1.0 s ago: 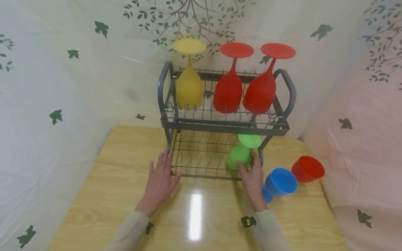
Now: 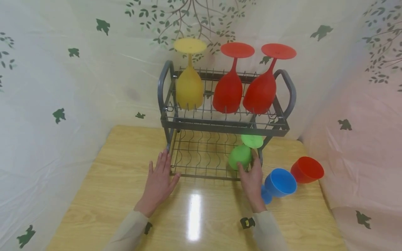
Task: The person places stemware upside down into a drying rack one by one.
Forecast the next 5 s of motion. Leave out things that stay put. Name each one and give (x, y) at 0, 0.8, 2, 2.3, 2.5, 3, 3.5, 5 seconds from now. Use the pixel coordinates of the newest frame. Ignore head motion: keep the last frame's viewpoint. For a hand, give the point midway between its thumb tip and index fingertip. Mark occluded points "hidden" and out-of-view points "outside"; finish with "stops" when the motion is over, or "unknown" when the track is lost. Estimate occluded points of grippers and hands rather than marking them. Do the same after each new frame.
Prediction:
blue plastic goblet: (277, 185) (277, 185) (277, 185) (277, 185) (277, 185) (276, 185) (274, 182) (231, 185)
left hand: (175, 164) (175, 164) (174, 163) (174, 163) (174, 163) (175, 163) (192, 171) (214, 176)
right hand: (246, 156) (250, 166) (294, 188) (288, 189) (286, 189) (284, 189) (279, 186) (236, 186)

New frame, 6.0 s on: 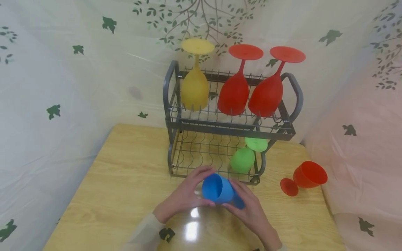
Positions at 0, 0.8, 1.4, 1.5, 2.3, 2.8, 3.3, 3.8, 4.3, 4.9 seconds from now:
blue plastic goblet: (221, 191) (219, 191) (218, 189) (217, 188) (208, 179) (212, 180) (215, 180) (217, 178) (217, 176) (223, 168)
left hand: (216, 187) (214, 192) (202, 185) (199, 184) (187, 176) (190, 178) (194, 178) (196, 178) (197, 179) (182, 173)
right hand: (226, 192) (222, 192) (234, 186) (238, 185) (249, 183) (234, 187) (225, 186) (222, 183) (222, 179) (227, 172)

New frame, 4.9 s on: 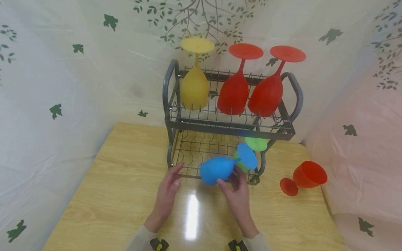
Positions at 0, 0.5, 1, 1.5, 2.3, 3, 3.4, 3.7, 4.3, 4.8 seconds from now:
blue plastic goblet: (223, 168) (224, 164) (221, 158) (220, 155) stops
right hand: (226, 172) (227, 167) (223, 162) (223, 159) (222, 158) (225, 159) (232, 163) (248, 169) (288, 176) (326, 181)

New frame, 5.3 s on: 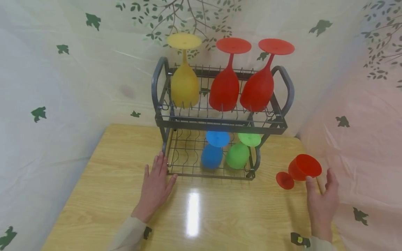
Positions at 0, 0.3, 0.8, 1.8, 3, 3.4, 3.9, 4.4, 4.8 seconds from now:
red plastic goblet: (300, 170) (300, 170) (301, 170) (301, 176) (254, 182) (235, 184) (213, 187) (204, 190) (204, 189)
right hand: (321, 173) (314, 174) (305, 173) (307, 178) (260, 184) (241, 185) (218, 188) (208, 191) (205, 190)

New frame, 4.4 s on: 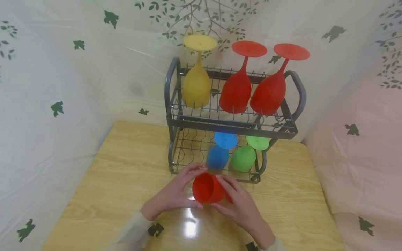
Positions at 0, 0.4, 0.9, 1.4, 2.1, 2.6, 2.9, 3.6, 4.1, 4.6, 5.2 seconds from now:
red plastic goblet: (212, 189) (212, 188) (210, 188) (210, 186) (213, 183) (217, 183) (218, 183) (220, 181) stops
left hand: (207, 188) (207, 190) (201, 187) (191, 181) (192, 178) (197, 179) (198, 179) (201, 179) (199, 178) (183, 172) (175, 177)
right hand: (214, 191) (211, 190) (215, 189) (246, 178) (251, 186) (236, 189) (229, 190) (225, 185) (226, 185) (227, 182) (226, 181)

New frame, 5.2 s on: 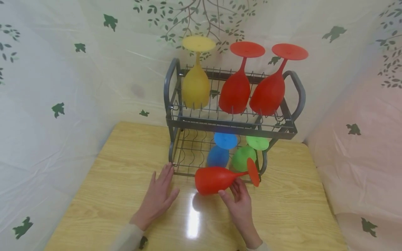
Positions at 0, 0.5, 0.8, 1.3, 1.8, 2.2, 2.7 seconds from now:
red plastic goblet: (221, 179) (216, 175) (212, 171) (205, 164) (196, 157) (193, 155) (191, 154)
right hand: (226, 182) (220, 178) (215, 173) (206, 166) (197, 159) (195, 156) (193, 155)

